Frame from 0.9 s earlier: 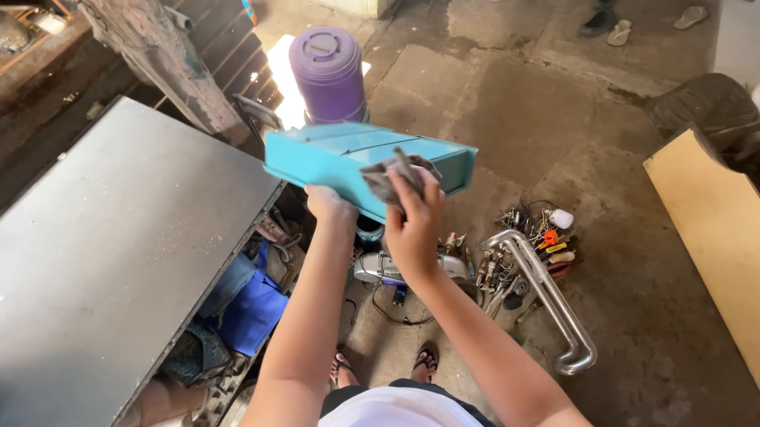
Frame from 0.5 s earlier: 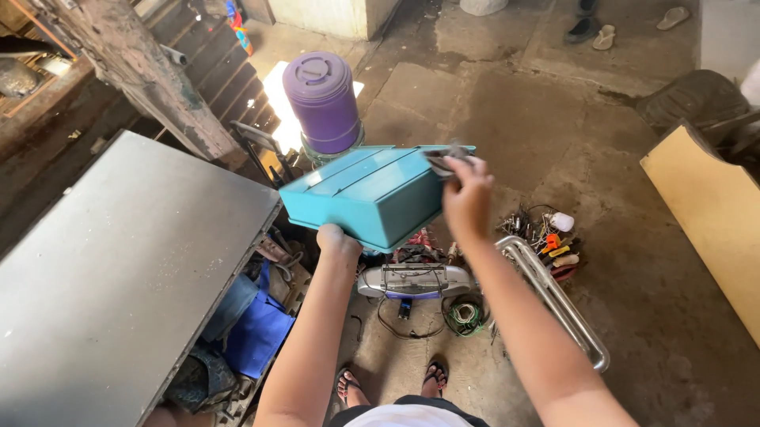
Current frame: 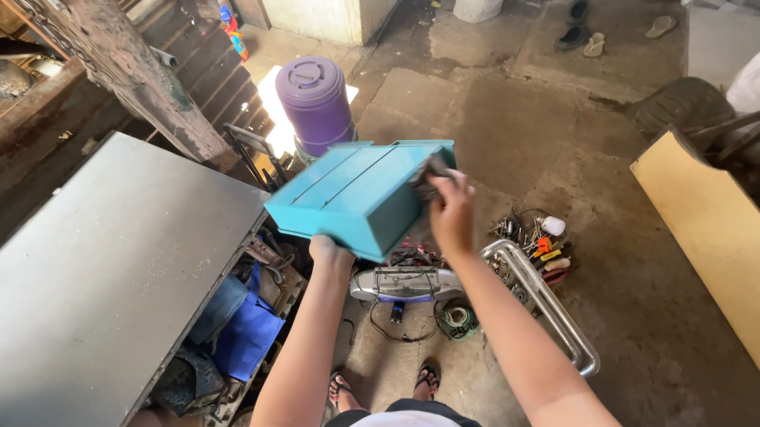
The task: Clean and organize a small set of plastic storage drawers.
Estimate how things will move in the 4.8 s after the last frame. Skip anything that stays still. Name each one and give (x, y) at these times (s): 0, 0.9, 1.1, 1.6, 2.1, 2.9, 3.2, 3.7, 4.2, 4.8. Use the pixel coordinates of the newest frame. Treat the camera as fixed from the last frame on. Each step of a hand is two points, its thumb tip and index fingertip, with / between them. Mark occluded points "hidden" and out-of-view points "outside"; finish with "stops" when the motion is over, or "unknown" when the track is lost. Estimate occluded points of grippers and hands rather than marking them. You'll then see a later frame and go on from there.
turquoise plastic drawer: (360, 196) (390, 194) (392, 190) (406, 191) (401, 181) (414, 204) (379, 171) (383, 184) (397, 188) (370, 163)
gray cleaning rag: (431, 176) (478, 190) (475, 198) (469, 216) (467, 212) (463, 204) (467, 193) (442, 209) (419, 195) (445, 169)
left hand: (316, 222)/(332, 206) (385, 244)/(367, 244) (388, 250)/(376, 242) (374, 250)/(405, 221) (398, 168)/(403, 165) (362, 169)/(372, 167) (343, 180)/(359, 169) (341, 200)/(360, 184) (346, 212)/(366, 196) (335, 202)/(357, 202)
right hand: (435, 197)/(428, 181) (475, 143)/(440, 183) (471, 155)/(446, 186) (457, 168)/(442, 191) (416, 210)/(434, 200) (393, 221)/(398, 194) (452, 212)/(456, 194) (437, 188)/(449, 173) (399, 207)/(397, 186) (435, 174)/(452, 147)

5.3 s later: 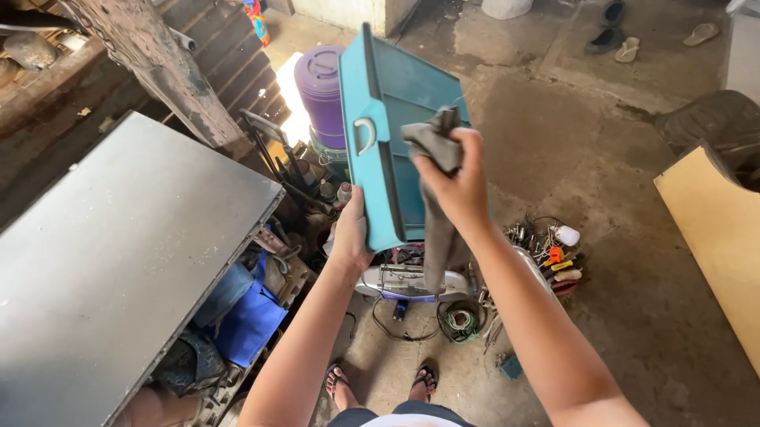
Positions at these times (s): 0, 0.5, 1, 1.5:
turquoise plastic drawer: (398, 136) (391, 148) (381, 156) (359, 152)
gray cleaning rag: (435, 166) (394, 223) (383, 180) (357, 211)
left hand: (355, 186)/(383, 187) (343, 191)/(370, 191) (333, 200)/(361, 201) (311, 195)/(339, 195)
right hand: (418, 158)/(445, 136) (384, 227)/(385, 209) (369, 165)/(364, 145) (344, 207)/(333, 191)

